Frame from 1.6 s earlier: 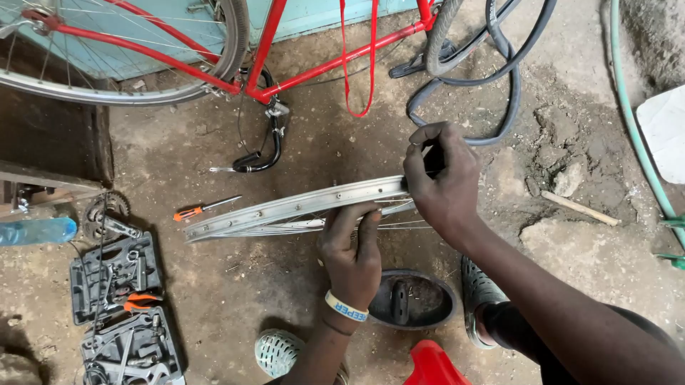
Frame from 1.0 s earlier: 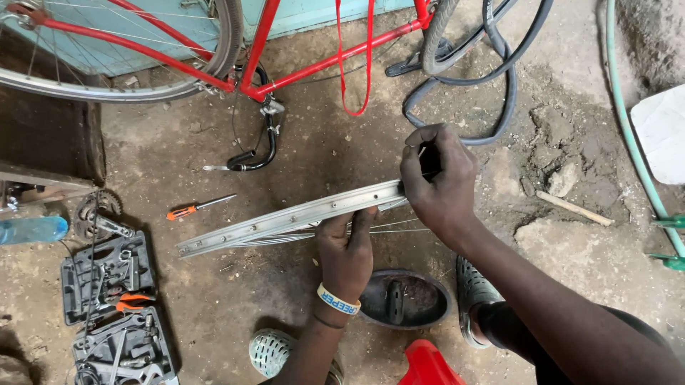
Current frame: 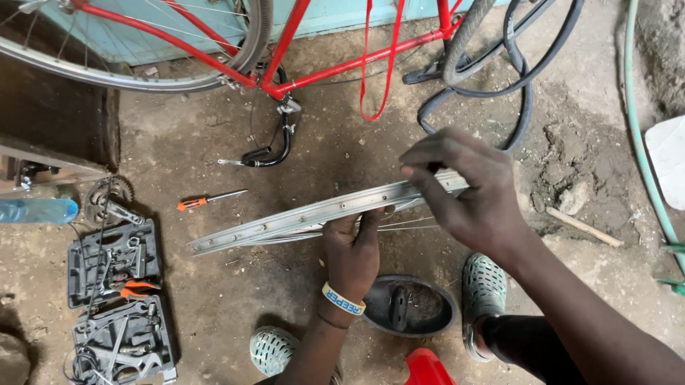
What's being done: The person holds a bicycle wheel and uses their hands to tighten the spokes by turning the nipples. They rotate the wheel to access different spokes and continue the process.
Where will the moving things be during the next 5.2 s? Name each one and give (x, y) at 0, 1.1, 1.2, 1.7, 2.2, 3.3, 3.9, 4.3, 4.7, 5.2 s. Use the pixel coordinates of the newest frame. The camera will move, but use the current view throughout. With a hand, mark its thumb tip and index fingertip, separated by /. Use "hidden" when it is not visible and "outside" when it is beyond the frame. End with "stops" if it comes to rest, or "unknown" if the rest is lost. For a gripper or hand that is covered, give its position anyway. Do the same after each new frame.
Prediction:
silver spoked bicycle wheel without tire: (337, 212) (333, 211) (335, 210) (344, 212) (345, 219) (342, 224) (340, 224) (338, 231) (345, 250) (348, 252)
left hand: (377, 207)/(386, 198) (385, 204)/(394, 193) (387, 203)/(395, 192) (398, 206)/(408, 198) (404, 213)/(402, 194) (408, 222)/(426, 207) (406, 216)/(425, 206) (412, 211)/(418, 204) (440, 242)/(439, 228) (441, 239)/(441, 228)
right hand: (397, 170)/(397, 166) (400, 184)/(388, 191) (401, 185)/(391, 190) (419, 194)/(405, 197) (407, 204)/(401, 201) (411, 207)/(404, 214) (414, 205)/(412, 198) (424, 214)/(419, 210) (438, 228)/(449, 232) (437, 227)/(452, 234)

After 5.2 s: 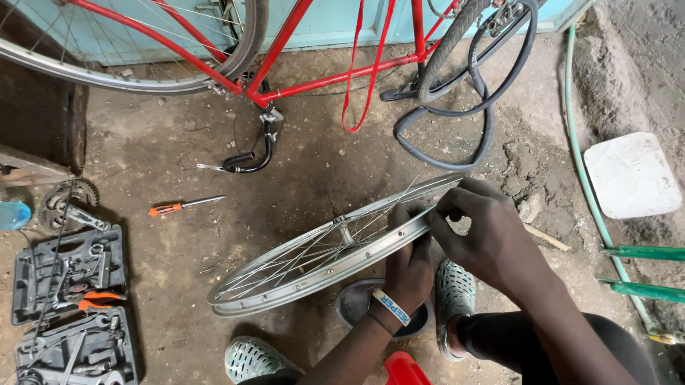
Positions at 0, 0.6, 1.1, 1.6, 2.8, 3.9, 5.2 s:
silver spoked bicycle wheel without tire: (345, 241) (346, 237) (347, 235) (345, 234) (347, 196) (349, 196) (354, 234)
left hand: (428, 229)/(428, 219) (430, 222)/(430, 219) (432, 227)/(432, 220) (423, 217)/(428, 215) (389, 177)/(394, 169) (388, 185)/(392, 171) (440, 218)/(444, 214)
right hand: (427, 215)/(439, 222) (431, 220)/(435, 219) (426, 217)/(445, 226) (425, 218)/(436, 217) (428, 172)/(414, 150) (405, 178)/(405, 169) (441, 218)/(452, 220)

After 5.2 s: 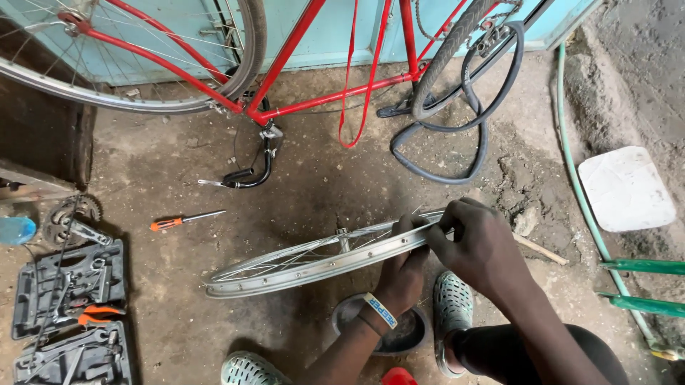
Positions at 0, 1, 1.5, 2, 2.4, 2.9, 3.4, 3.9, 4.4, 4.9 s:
silver spoked bicycle wheel without tire: (345, 249) (345, 247) (339, 234) (335, 222) (342, 219) (348, 214) (341, 218) stops
left hand: (428, 233)/(431, 230) (416, 230)/(418, 230) (398, 208)/(405, 215) (384, 200)/(386, 188) (391, 201)/(391, 191) (387, 195)/(393, 200) (389, 196)/(389, 199) (381, 194)/(382, 209) (384, 205)/(384, 192) (385, 204)/(385, 193)
right hand: (428, 233)/(439, 236) (422, 231)/(422, 228) (423, 197)/(418, 201) (402, 181)/(402, 193) (408, 175)/(414, 194) (410, 170)/(414, 191) (409, 169)/(404, 186) stops

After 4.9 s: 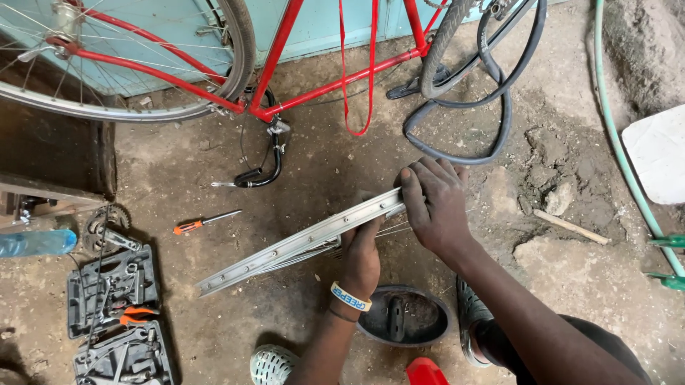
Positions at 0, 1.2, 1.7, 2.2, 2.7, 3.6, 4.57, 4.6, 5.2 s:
silver spoked bicycle wheel without tire: (339, 230) (340, 229) (339, 229) (341, 228) (341, 229) (340, 231) (330, 218) (327, 217) (304, 215)
left hand: (385, 209)/(384, 197) (383, 201)/(387, 202) (380, 202)/(387, 215) (381, 208)/(394, 219) (378, 203)/(381, 221) (383, 204)/(389, 207) (350, 191)/(361, 190) (347, 191)/(357, 190) (305, 188)/(310, 181)
right hand: (406, 171)/(402, 191) (408, 170)/(404, 190) (407, 171)/(402, 192) (409, 170)/(405, 193) (411, 170)/(405, 192) (410, 170)/(404, 192) (432, 153)/(433, 158) (434, 153)/(437, 159) (396, 230)/(398, 210)

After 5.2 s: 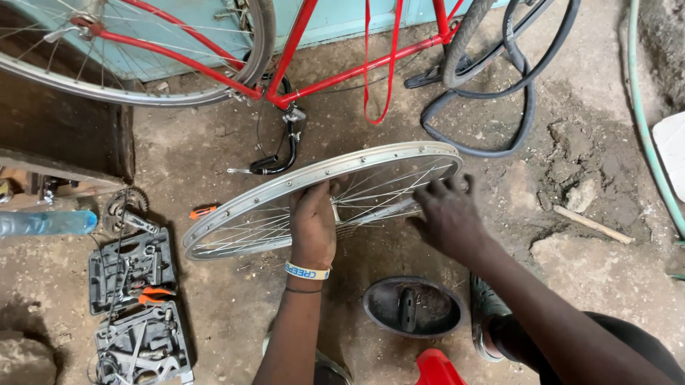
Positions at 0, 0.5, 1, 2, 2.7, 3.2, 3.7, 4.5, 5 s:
silver spoked bicycle wheel without tire: (325, 202) (326, 205) (335, 203) (324, 231) (348, 223) (366, 205) (377, 238) (377, 238) (375, 230)
left hand: (327, 175)/(332, 168) (327, 175)/(341, 174) (327, 183)/(345, 187) (384, 203)/(389, 186) (362, 216)/(378, 224) (363, 203)/(374, 211) (393, 254)/(394, 223) (385, 254)/(373, 213) (377, 241)/(352, 193)
right hand: (415, 221)/(417, 201) (401, 192)/(400, 192) (427, 164)/(432, 161) (394, 191)/(402, 186) (404, 182)/(401, 165) (407, 239)/(434, 255) (415, 260)/(410, 241) (391, 274)/(386, 263) (407, 245)/(401, 241)

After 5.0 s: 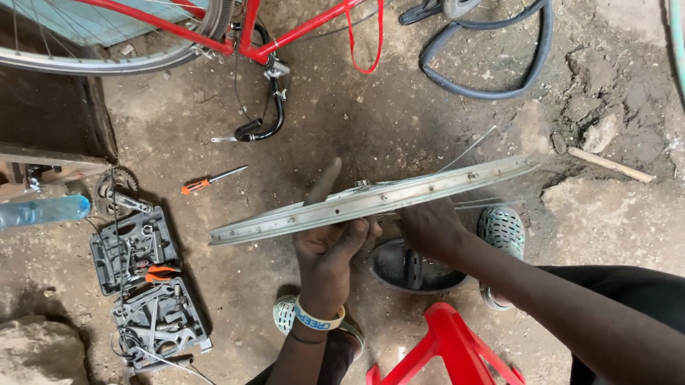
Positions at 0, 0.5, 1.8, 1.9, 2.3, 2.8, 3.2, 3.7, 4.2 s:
silver spoked bicycle wheel without tire: (368, 200) (367, 193) (379, 179) (379, 179) (376, 178) (370, 177) (365, 179) (360, 179) (353, 185)
left hand: (365, 220)/(335, 163) (359, 212)/(330, 158) (398, 185)/(412, 180) (400, 185)/(419, 175) (401, 186)/(408, 176) (381, 184)/(395, 173) (354, 176)/(375, 178) (361, 186)/(375, 194) (361, 210)/(373, 221)
right hand: (407, 210)/(400, 206) (473, 220)/(472, 224) (412, 184)/(395, 179) (421, 175)/(397, 179) (413, 171)/(389, 167) (420, 173)/(414, 151) (403, 249)/(406, 255) (435, 268)/(437, 269) (440, 270)/(436, 275)

